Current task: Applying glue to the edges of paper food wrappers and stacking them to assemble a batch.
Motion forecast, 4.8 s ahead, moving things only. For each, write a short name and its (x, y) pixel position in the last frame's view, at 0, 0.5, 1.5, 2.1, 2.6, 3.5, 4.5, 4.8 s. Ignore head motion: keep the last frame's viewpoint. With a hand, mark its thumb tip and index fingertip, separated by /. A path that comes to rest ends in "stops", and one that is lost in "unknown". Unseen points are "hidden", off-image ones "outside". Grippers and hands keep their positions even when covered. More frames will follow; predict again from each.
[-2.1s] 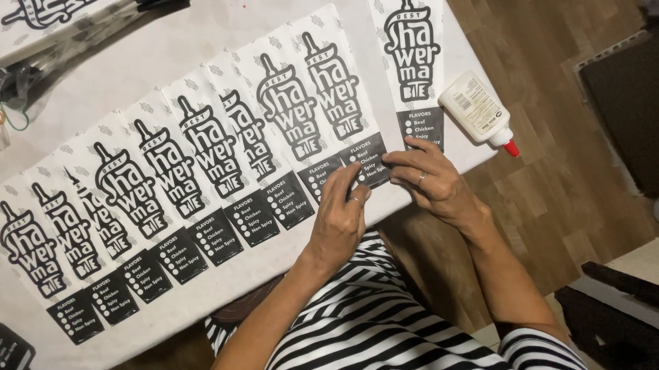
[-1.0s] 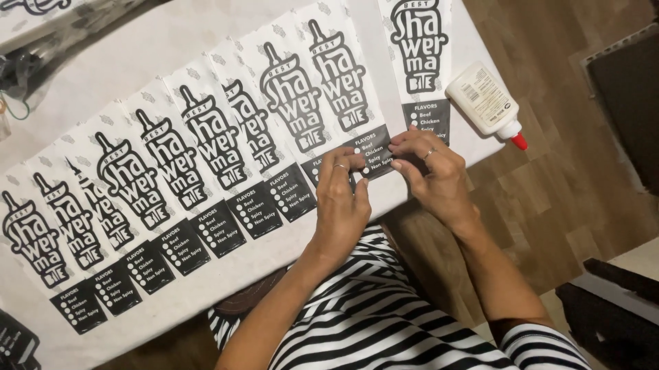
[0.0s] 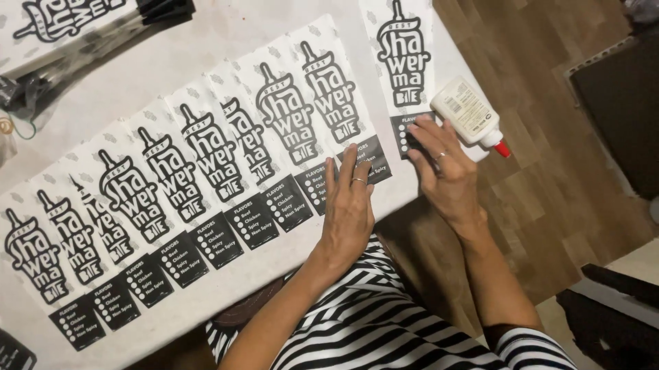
left hand: (367, 183)/(370, 165) (396, 169)/(388, 158) (372, 187)/(369, 164) (373, 183)/(369, 165) (371, 192)/(373, 168) (335, 209)/(332, 198) (327, 202)/(326, 204) (329, 202)/(329, 206)
right hand: (409, 148)/(410, 127) (421, 159)/(418, 133) (423, 154)/(417, 130) (388, 168)/(379, 147) (387, 166)/(377, 149) (347, 200)/(344, 190) (345, 193)/(350, 191) (346, 191)/(353, 193)

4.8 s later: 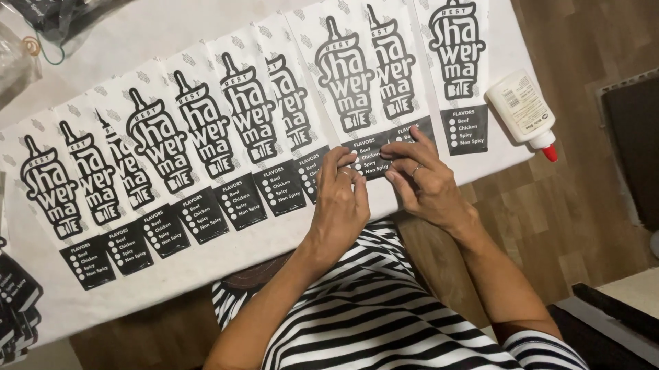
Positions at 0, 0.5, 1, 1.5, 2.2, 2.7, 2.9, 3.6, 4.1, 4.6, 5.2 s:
left hand: (361, 179)/(360, 183) (360, 178)/(358, 179) (379, 171)/(359, 164) (359, 175)/(358, 163) (356, 179)/(360, 164) (321, 205)/(315, 189) (324, 201)/(319, 185) (319, 197)/(318, 196) (319, 191)/(315, 195) (336, 183)/(314, 178) (314, 192)/(315, 179)
right hand: (384, 170)/(389, 173) (372, 169)/(385, 163) (384, 167)/(385, 162) (382, 164)/(384, 158) (378, 168)/(382, 160) (334, 195)/(331, 189) (336, 191)/(334, 186) (339, 185)/(343, 186) (338, 180)/(347, 183) (339, 178)/(338, 171) (339, 179)/(340, 170)

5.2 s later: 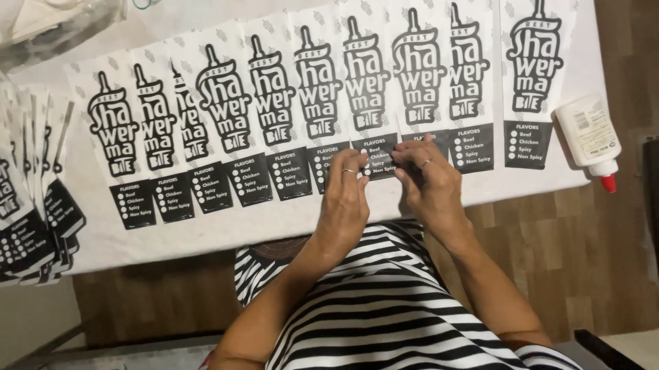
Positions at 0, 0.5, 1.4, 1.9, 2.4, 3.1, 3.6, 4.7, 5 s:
left hand: (366, 175)/(369, 163) (324, 194)/(322, 182) (327, 182)/(325, 185) (327, 182)/(317, 181) (341, 176)/(325, 174) (318, 193)/(317, 185) (287, 198)/(280, 188) (284, 190)/(274, 196) (280, 190)/(269, 191)
right hand: (392, 167)/(397, 159) (341, 190)/(339, 177) (344, 178)/(349, 180) (339, 175)/(352, 172) (348, 175)/(349, 169) (346, 168)/(341, 168) (295, 195)/(295, 186) (305, 186)/(311, 186) (299, 182)/(305, 177)

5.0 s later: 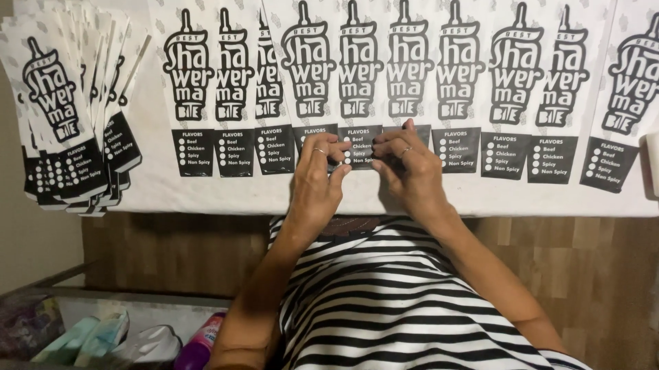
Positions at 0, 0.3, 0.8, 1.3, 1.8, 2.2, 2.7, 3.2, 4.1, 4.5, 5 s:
printed shawarma paper wrapper: (268, 78) (268, 78) (268, 78) (268, 78) (268, 78) (268, 78) (268, 78) (268, 78) (268, 78) (270, 77) (309, 75)
printed shawarma paper wrapper: (309, 74) (309, 74) (309, 74) (311, 74) (307, 72) (311, 73) (311, 74) (311, 73) (310, 74) (313, 74) (376, 70)
printed shawarma paper wrapper: (357, 73) (358, 74) (360, 73) (356, 74) (356, 74) (356, 74) (356, 74) (356, 74) (356, 74) (356, 74) (416, 82)
left hand: (349, 165)/(340, 164) (370, 162)/(350, 157) (350, 163)/(351, 161) (310, 177)/(308, 165) (308, 171)/(306, 165) (310, 168)/(305, 165) (310, 163)/(303, 169) (304, 164)/(294, 156) (303, 163)/(304, 159) (295, 144)/(283, 122) (344, 167)/(324, 126)
right hand: (369, 161)/(377, 157) (372, 162)/(375, 156) (367, 162)/(378, 153) (325, 174)/(323, 166) (328, 173)/(325, 168) (332, 170)/(330, 169) (327, 163)/(332, 165) (326, 161)/(331, 154) (332, 163)/(331, 155) (315, 164)/(313, 129) (377, 158)/(379, 120)

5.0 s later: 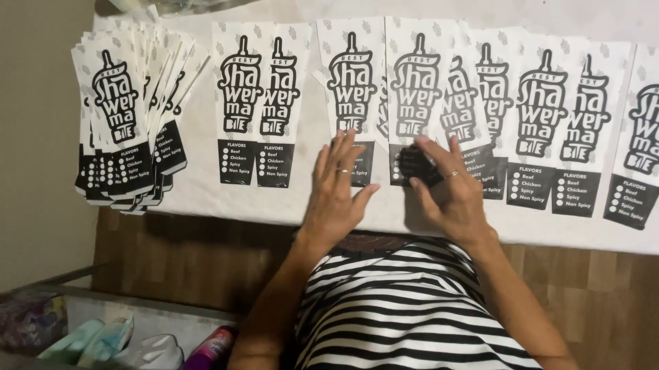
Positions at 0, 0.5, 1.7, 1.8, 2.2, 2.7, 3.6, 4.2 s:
printed shawarma paper wrapper: (276, 101) (276, 101) (276, 101) (276, 101) (276, 101) (276, 101) (326, 99) (335, 99)
printed shawarma paper wrapper: (351, 99) (350, 97) (353, 98) (354, 99) (353, 98) (351, 98) (402, 97) (409, 102)
printed shawarma paper wrapper: (415, 99) (414, 100) (414, 100) (414, 100) (414, 100) (414, 100) (445, 103) (456, 109)
printed shawarma paper wrapper: (459, 111) (441, 119) stops
left hand: (379, 184)/(364, 145) (348, 187)/(346, 171) (345, 179)/(331, 171) (346, 180)/(330, 168) (335, 174)/(332, 164) (341, 176)/(330, 162) (383, 177)/(361, 140) (343, 186)/(338, 167)
right hand: (411, 178)/(418, 143) (360, 187)/(362, 175) (363, 178)/(371, 177) (358, 176)/(368, 171) (364, 179)/(370, 169) (353, 176)/(365, 166) (395, 177)/(387, 149) (358, 185)/(355, 171)

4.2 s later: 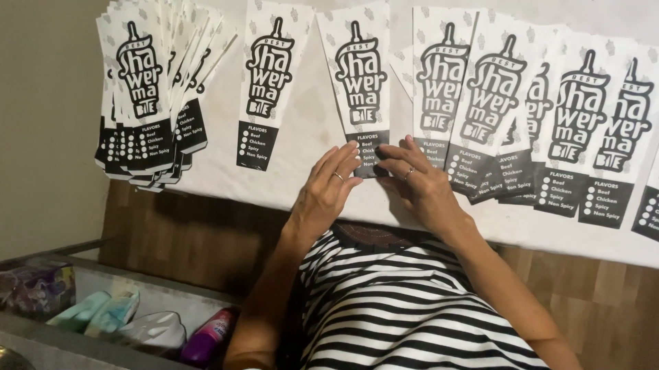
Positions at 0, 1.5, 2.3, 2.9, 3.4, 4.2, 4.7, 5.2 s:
printed shawarma paper wrapper: (267, 83) (267, 83) (267, 83) (354, 89) (390, 95) (385, 86) (382, 86) (378, 89)
printed shawarma paper wrapper: (362, 88) (363, 91) (361, 91) (410, 91) (424, 89) stops
left hand: (364, 179)/(360, 159) (350, 173)/(344, 163) (350, 170)/(346, 159) (387, 162)/(365, 130) (348, 184)/(353, 151) (356, 176)/(360, 156) (355, 173)/(355, 170) (358, 167)/(351, 170)
right hand: (379, 179)/(377, 165) (378, 170)/(384, 165) (384, 173)/(382, 158) (403, 176)/(399, 141) (359, 189)/(361, 166) (375, 180)/(379, 168) (380, 176)/(379, 175) (377, 169)/(384, 173)

